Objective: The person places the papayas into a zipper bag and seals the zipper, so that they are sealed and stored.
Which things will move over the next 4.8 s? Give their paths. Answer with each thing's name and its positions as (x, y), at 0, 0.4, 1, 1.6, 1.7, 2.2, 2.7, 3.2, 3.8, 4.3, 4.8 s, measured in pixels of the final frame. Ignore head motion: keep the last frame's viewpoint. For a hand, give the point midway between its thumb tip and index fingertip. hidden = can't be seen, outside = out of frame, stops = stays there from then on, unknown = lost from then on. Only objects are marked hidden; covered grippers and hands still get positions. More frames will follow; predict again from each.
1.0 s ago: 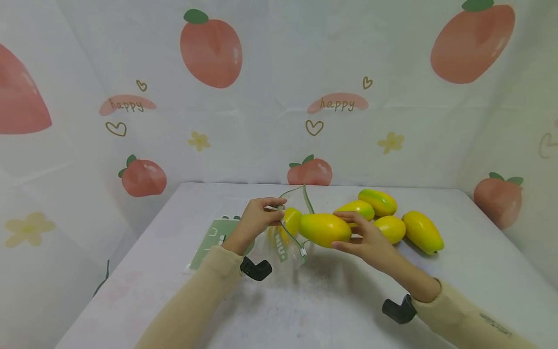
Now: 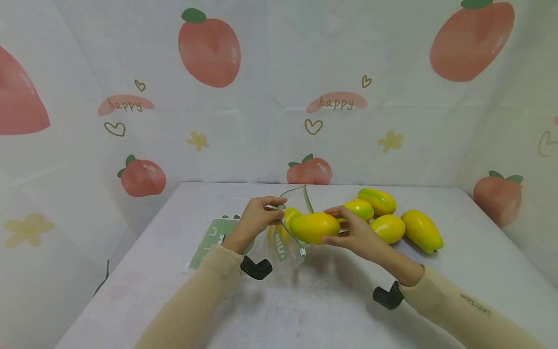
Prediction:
yellow papaya: (316, 229) (310, 230) (299, 230) (288, 237) stops
right hand: (322, 227) (314, 227) (306, 228) (303, 231) (304, 232) (308, 228) (327, 217) (370, 191) (392, 202) (383, 212) (383, 220)

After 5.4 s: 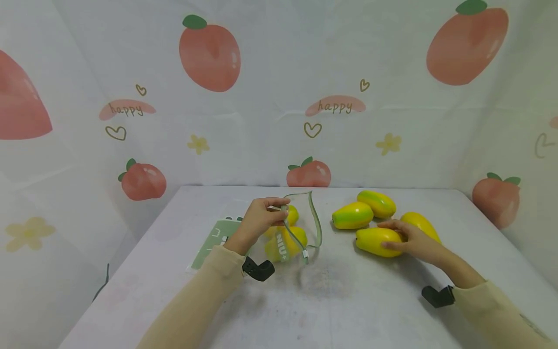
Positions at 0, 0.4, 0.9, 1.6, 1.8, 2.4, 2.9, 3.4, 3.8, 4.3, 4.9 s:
yellow papaya: (379, 241) (377, 244) (378, 244) (372, 235) (368, 230) (346, 228) (332, 231) (322, 234) (313, 234) (309, 234) (305, 234)
right hand: (380, 235) (377, 238) (376, 240) (373, 230) (369, 227) (345, 226) (330, 229) (320, 232) (313, 231) stops

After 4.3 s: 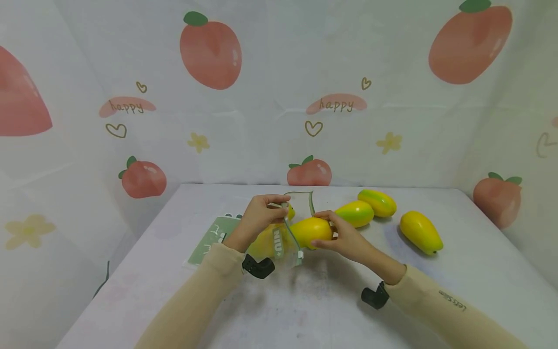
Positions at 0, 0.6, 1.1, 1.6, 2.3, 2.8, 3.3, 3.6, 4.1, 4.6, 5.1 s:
yellow papaya: (310, 233) (306, 233) (302, 233) (299, 235) (292, 236) (288, 239) stops
right hand: (310, 230) (309, 230) (307, 229) (307, 231) (307, 232) (304, 235) (304, 236) (305, 236) (308, 232) (323, 222) (368, 199)

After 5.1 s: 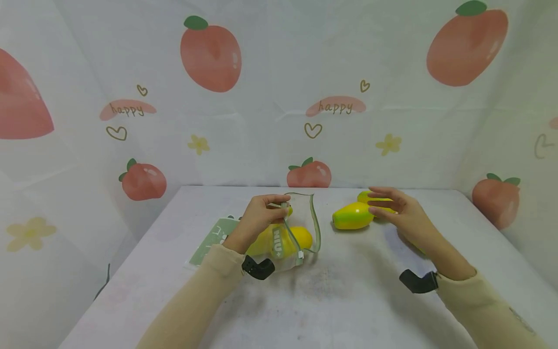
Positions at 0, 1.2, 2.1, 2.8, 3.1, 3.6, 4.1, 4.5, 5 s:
yellow papaya: (413, 242) (413, 242) (417, 233) (407, 221) (391, 219) (360, 223) (336, 236) (328, 238) (319, 240)
right hand: (367, 200) (420, 214) (415, 227) (404, 214) (388, 211) (356, 219) (332, 233) (324, 237) (315, 238)

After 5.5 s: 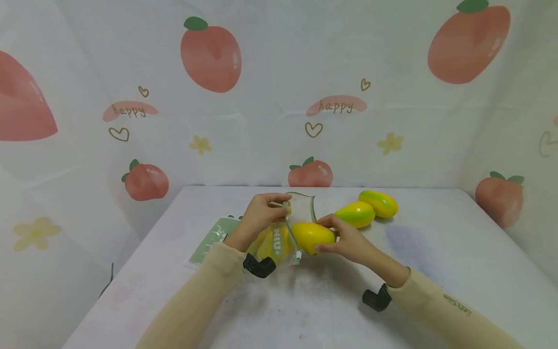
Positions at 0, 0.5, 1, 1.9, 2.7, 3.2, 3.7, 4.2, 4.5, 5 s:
yellow papaya: (312, 238) (303, 235) (296, 233) (282, 235) (272, 238) stops
right hand: (312, 237) (312, 236) (309, 230) (300, 233) (304, 232) (321, 216) (349, 199) (356, 200) (354, 203) (353, 211)

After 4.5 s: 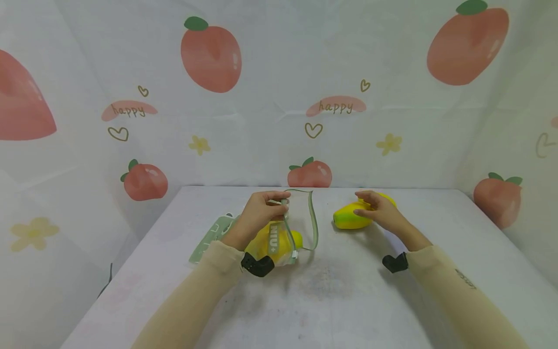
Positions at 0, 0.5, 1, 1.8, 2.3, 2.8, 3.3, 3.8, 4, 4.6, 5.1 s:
yellow papaya with green streak: (353, 216) (350, 217) (347, 216) (344, 216) (344, 205) (335, 206) (318, 219) (310, 227) (307, 227) (302, 224) (296, 224)
right hand: (354, 203) (352, 211) (349, 215) (346, 216) (347, 206) (339, 208) (324, 221) (314, 228) (311, 227) (308, 225) (305, 223)

